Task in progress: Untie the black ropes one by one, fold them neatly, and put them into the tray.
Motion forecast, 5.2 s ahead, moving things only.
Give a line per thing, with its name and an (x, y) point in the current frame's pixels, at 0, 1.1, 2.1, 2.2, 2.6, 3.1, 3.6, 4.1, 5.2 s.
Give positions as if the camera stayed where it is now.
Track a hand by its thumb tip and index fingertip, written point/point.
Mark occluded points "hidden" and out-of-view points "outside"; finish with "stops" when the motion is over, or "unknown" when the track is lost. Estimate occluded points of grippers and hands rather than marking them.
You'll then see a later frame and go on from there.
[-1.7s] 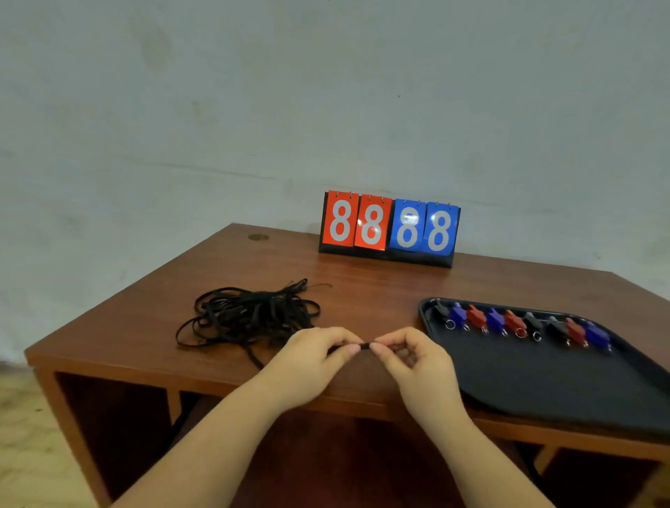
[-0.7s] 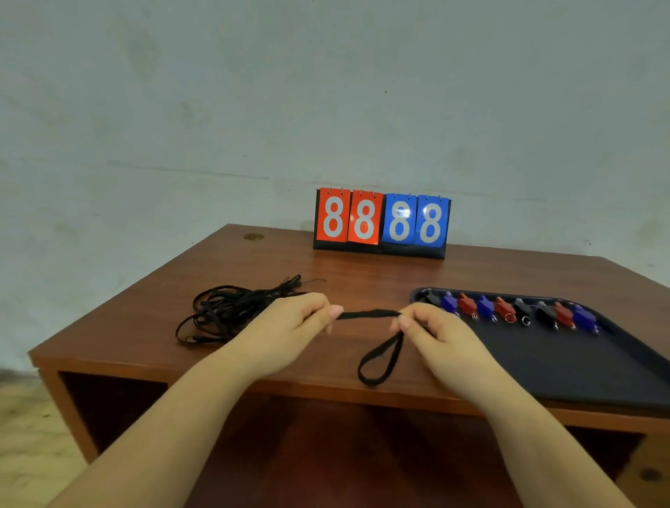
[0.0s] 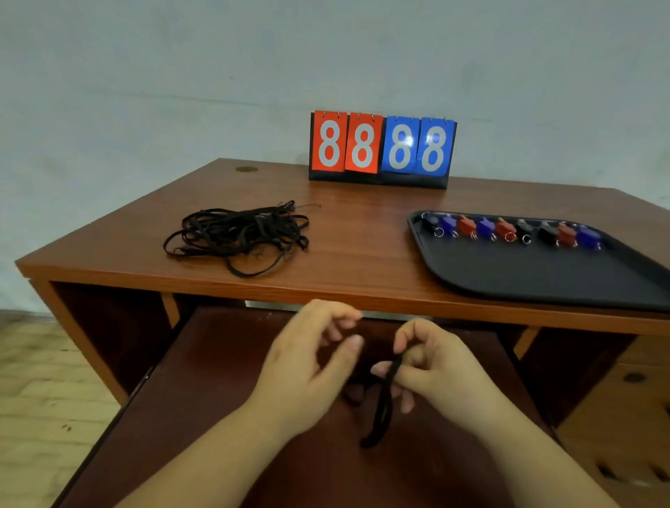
black rope: (384, 403) (364, 425) (383, 379) (385, 380) (336, 393) (357, 375) (363, 351) (371, 403) (371, 424)
left hand: (361, 340)/(365, 319) (373, 366)/(383, 352) (314, 329)/(323, 342) (305, 332)/(316, 343) (359, 364)/(369, 356) (345, 360)/(355, 356) (335, 355)/(341, 353) (371, 357)/(374, 339) (360, 352)/(361, 346)
right hand: (372, 371)/(397, 353) (368, 359)/(381, 334) (415, 370)/(425, 394) (425, 369)/(434, 390) (358, 386)/(359, 382) (373, 374)/(370, 369) (411, 333)/(411, 318) (386, 349)/(386, 315) (361, 381)/(360, 358)

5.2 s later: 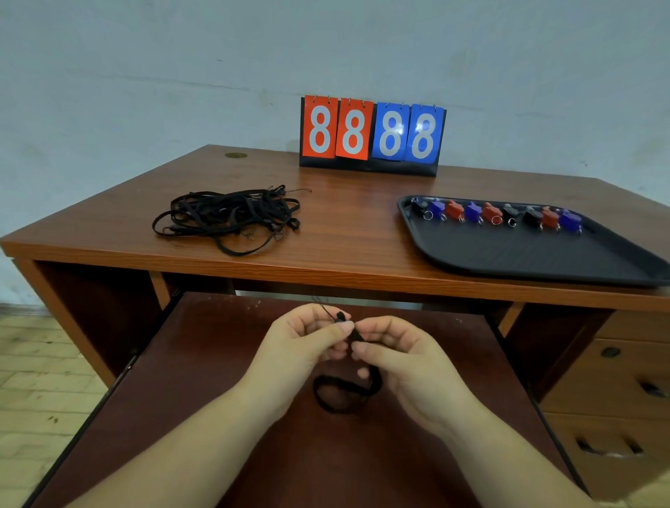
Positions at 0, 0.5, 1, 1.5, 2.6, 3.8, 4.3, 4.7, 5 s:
black rope: (361, 390) (347, 320) (352, 301) (428, 221) (463, 220) (460, 213) stops
black rope: hidden hidden hidden hidden hidden (289, 224) (322, 226) (364, 199) (362, 209)
tangled bunch of black ropes: (228, 214) (228, 214) (228, 214) (228, 214) (228, 214) (228, 214) (224, 200) (233, 196) (233, 196)
left hand: (351, 326)/(352, 320) (302, 301)/(302, 298) (288, 290)/(286, 284) (364, 223)/(359, 219) (418, 212)/(408, 212) (283, 226)/(286, 221) (285, 188)/(288, 184) (341, 198)/(338, 221) (318, 196)/(315, 216)
right hand: (352, 353)/(351, 331) (383, 334)/(379, 323) (414, 314)/(414, 302) (491, 229)/(490, 216) (502, 225)/(505, 221) (294, 219)/(297, 221) (350, 226)/(348, 229) (388, 190)/(380, 190) (446, 210)/(440, 211)

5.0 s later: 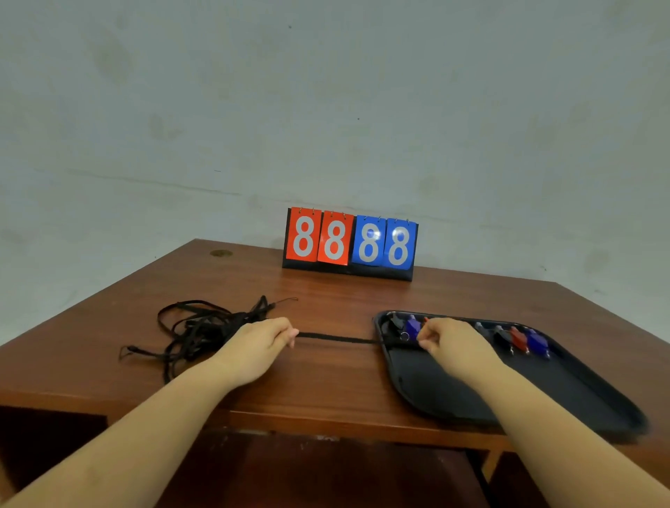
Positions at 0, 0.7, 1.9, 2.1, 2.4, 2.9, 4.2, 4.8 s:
black rope: (340, 338) (336, 332) (343, 356) (343, 342) (373, 333) (376, 324) (349, 494) outside
left hand: (297, 326)/(293, 346) (296, 336)/(295, 343) (269, 325)/(263, 337) (262, 322)/(257, 333) (258, 322)/(253, 331) (320, 324)/(327, 294) (341, 486)/(338, 447) (334, 469)/(366, 471)
right hand: (421, 341)/(416, 339) (384, 324)/(381, 346) (337, 366)/(344, 362) (341, 341)/(341, 343) (385, 323)/(385, 338) (382, 312)/(380, 327) (338, 505)/outside outside

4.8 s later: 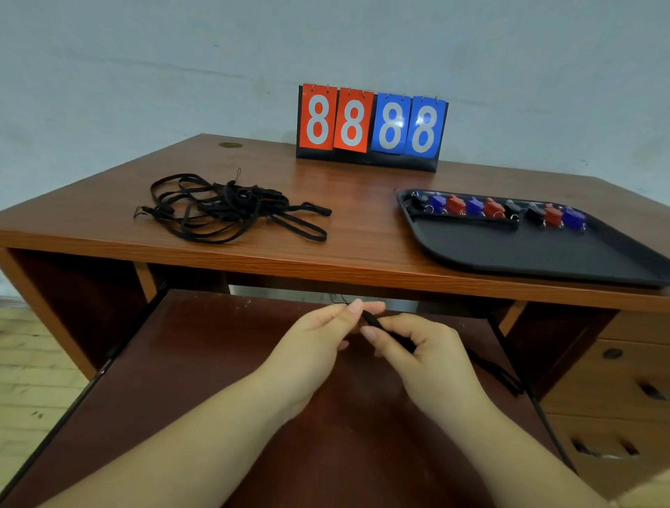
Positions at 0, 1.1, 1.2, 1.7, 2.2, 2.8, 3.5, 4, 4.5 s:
black rope: (398, 338) (354, 342) (362, 331) (355, 341) (352, 322) (370, 398) (390, 394) (408, 378) (358, 301)
left hand: (358, 299)/(389, 302) (320, 285)/(335, 297) (351, 298)/(367, 297) (351, 309)/(344, 341) (322, 308)/(310, 336) (361, 308)/(380, 292) (378, 318)/(390, 307) (343, 294)/(347, 298) (289, 271)/(293, 270)
right hand: (361, 328)/(356, 336) (389, 333)/(398, 355) (372, 331)/(378, 355) (366, 332)/(368, 358) (411, 298)/(400, 308) (399, 306)/(386, 283) (382, 322)/(379, 315) (368, 331)/(369, 321) (422, 316)/(421, 307)

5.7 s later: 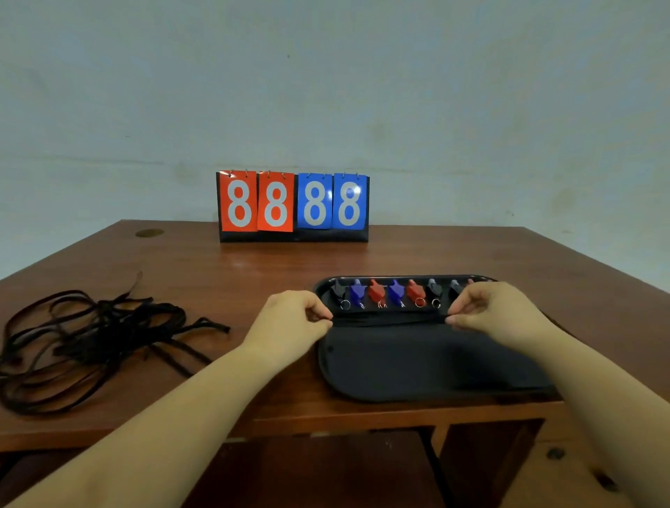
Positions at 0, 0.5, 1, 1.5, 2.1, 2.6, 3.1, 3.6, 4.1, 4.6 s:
black rope: (389, 322) (385, 320) (347, 338) stops
black rope: hidden hidden hidden (183, 360) (255, 340) (211, 344) (247, 318) (236, 328) outside outside
tangled bunch of black ropes: (99, 335) (99, 335) (99, 335) (99, 335) (85, 337) (79, 345) (96, 337) (103, 350) stops
left hand: (330, 317)/(332, 318) (332, 309)/(335, 308) (221, 311)/(225, 306) (180, 361)/(194, 320) (182, 338)/(186, 360) (205, 330)/(209, 348) (174, 314)/(176, 345) (132, 332)/(140, 381) outside outside
right hand: (446, 324)/(451, 317) (434, 319)/(436, 314) (353, 321)/(355, 305) (188, 367)/(200, 364) (332, 335)/(338, 341) (209, 328)/(208, 350) (315, 299)/(312, 328) (301, 305)/(284, 345) (258, 496)/outside outside

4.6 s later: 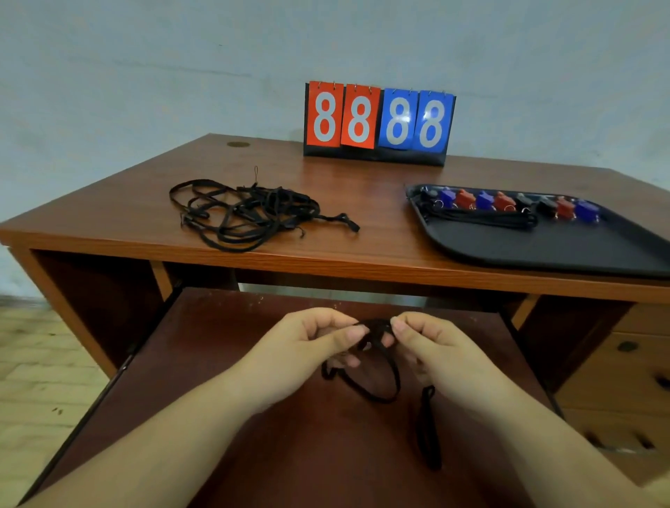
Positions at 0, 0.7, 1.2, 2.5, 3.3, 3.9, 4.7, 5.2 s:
black rope: (393, 367) (399, 377) (400, 386) (373, 336) (377, 325) (399, 363) (378, 373) (370, 372)
left hand: (363, 334)/(370, 332) (352, 314)/(346, 303) (368, 313)/(386, 309) (380, 342)/(382, 321) (340, 321)/(346, 320) (379, 360)/(386, 354) (379, 330)/(391, 310) (365, 317)/(369, 307)
right hand: (387, 316)/(381, 350) (376, 333)/(376, 319) (368, 336)/(361, 330) (372, 340)/(377, 358) (410, 320)/(416, 332) (427, 296)/(420, 293) (379, 331)/(373, 331) (357, 352)/(356, 322)

